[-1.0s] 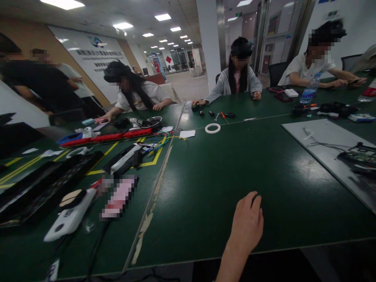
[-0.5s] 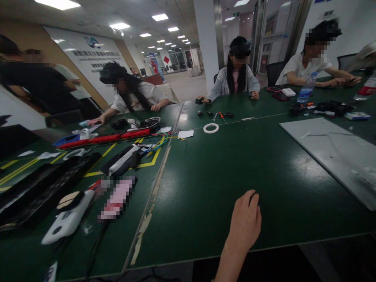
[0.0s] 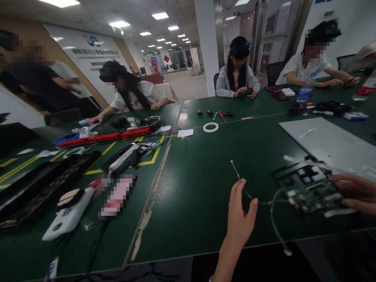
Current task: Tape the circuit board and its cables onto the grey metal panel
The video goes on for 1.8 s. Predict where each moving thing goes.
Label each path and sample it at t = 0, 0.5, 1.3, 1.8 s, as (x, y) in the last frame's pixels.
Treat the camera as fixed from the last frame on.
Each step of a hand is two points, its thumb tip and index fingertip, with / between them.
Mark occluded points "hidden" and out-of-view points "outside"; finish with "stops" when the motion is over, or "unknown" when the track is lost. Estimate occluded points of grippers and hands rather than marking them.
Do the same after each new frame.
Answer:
green circuit board on black bracket with cables: (314, 196) (266, 214) (231, 200) (232, 201)
left hand: (252, 200)/(246, 182) (239, 198)/(242, 189) (215, 198)/(214, 195) (216, 200)/(216, 197)
right hand: (332, 204)/(321, 187) (287, 215)/(273, 189) (303, 166)/(305, 154) (318, 163)/(323, 160)

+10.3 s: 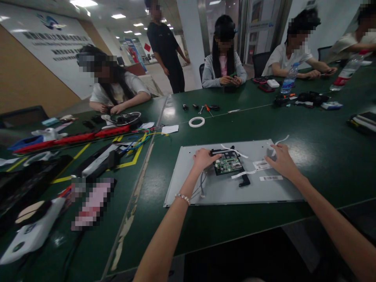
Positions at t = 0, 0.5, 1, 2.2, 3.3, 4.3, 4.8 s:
strip of white tape: (281, 140) (282, 141) (274, 136) (268, 134) (241, 142) (246, 150) (249, 147)
left hand: (221, 155)/(212, 160) (193, 155)/(188, 151) (187, 167)/(181, 160) (217, 177)/(213, 151) (229, 159)/(228, 152) (225, 156)/(225, 153) (224, 156)/(224, 156)
right hand: (266, 157)/(270, 146) (267, 156)/(270, 145) (262, 153)/(264, 142) (264, 143)/(260, 141) (240, 164)/(233, 156) (249, 174)/(241, 163) (248, 170)/(242, 158)

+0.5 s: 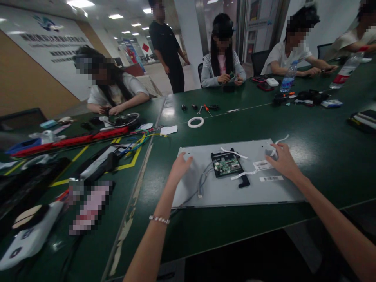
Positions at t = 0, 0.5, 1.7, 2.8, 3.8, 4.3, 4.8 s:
grey metal panel: (234, 174) (231, 172) (226, 175) stops
strip of white tape: (281, 140) (273, 136) (267, 133) (240, 143) (245, 150) (249, 147) (237, 150)
left hand: (191, 156)/(186, 152) (186, 168)/(179, 161) (216, 178)/(212, 152) (228, 159)/(227, 153) (224, 157)/(224, 154) (223, 157)/(223, 157) (222, 157)/(222, 157)
right hand: (267, 156)/(270, 145) (261, 153)/(263, 142) (264, 143)/(260, 141) (239, 165)/(233, 156) (248, 175)/(241, 163) (247, 170)/(241, 159) (239, 172)/(235, 162)

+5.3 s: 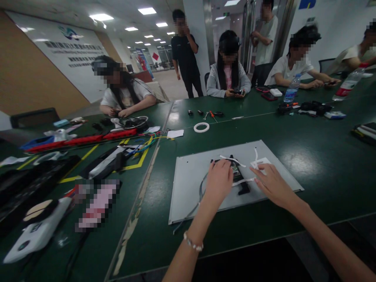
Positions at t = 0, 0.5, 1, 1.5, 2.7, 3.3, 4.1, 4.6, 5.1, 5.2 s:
strip of white tape: (256, 155) (255, 172) (255, 173) (261, 174) (264, 177) (193, 197) (204, 184) (196, 173) (195, 177) (195, 178)
left hand: (231, 170)/(233, 165) (248, 198)/(244, 183) (248, 200)/(243, 183) (249, 199)/(242, 184) (191, 202)/(197, 189) (190, 197)/(190, 186) (198, 197)/(193, 181) (190, 195)/(193, 183) (190, 192)/(195, 178) (190, 192)/(197, 178)
right hand: (256, 180)/(251, 169) (251, 195)/(247, 181) (253, 198)/(249, 182) (258, 197)/(256, 180) (270, 185)/(265, 176) (202, 205)/(195, 200) (216, 190)/(208, 189) (205, 182)/(196, 180) (203, 190)/(200, 190) (204, 191)/(200, 192)

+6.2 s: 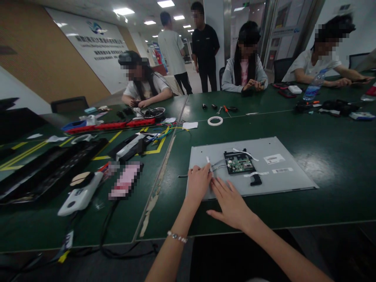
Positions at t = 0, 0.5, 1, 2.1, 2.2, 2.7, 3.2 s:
green circuit board on black bracket with cables: (239, 164) (239, 164) (239, 164) (239, 164) (239, 164) (239, 164) (248, 164)
grey metal panel: (245, 168) (245, 168) (245, 168) (245, 168) (245, 168) (245, 168) (256, 170)
strip of white tape: (209, 165) (212, 170) (211, 171) (211, 171) (211, 171) (211, 171) (218, 168)
left hand: (211, 173)/(211, 165) (213, 171)/(213, 161) (217, 178)/(212, 160) (213, 181)/(209, 164) (207, 178)/(201, 163) (190, 188)/(183, 179) (201, 184)/(192, 171)
right hand: (208, 211)/(211, 183) (210, 214)/(212, 187) (213, 216)/(213, 191) (228, 202)/(219, 192) (246, 184)/(239, 174) (307, 172)/(306, 163) (313, 191)/(315, 176)

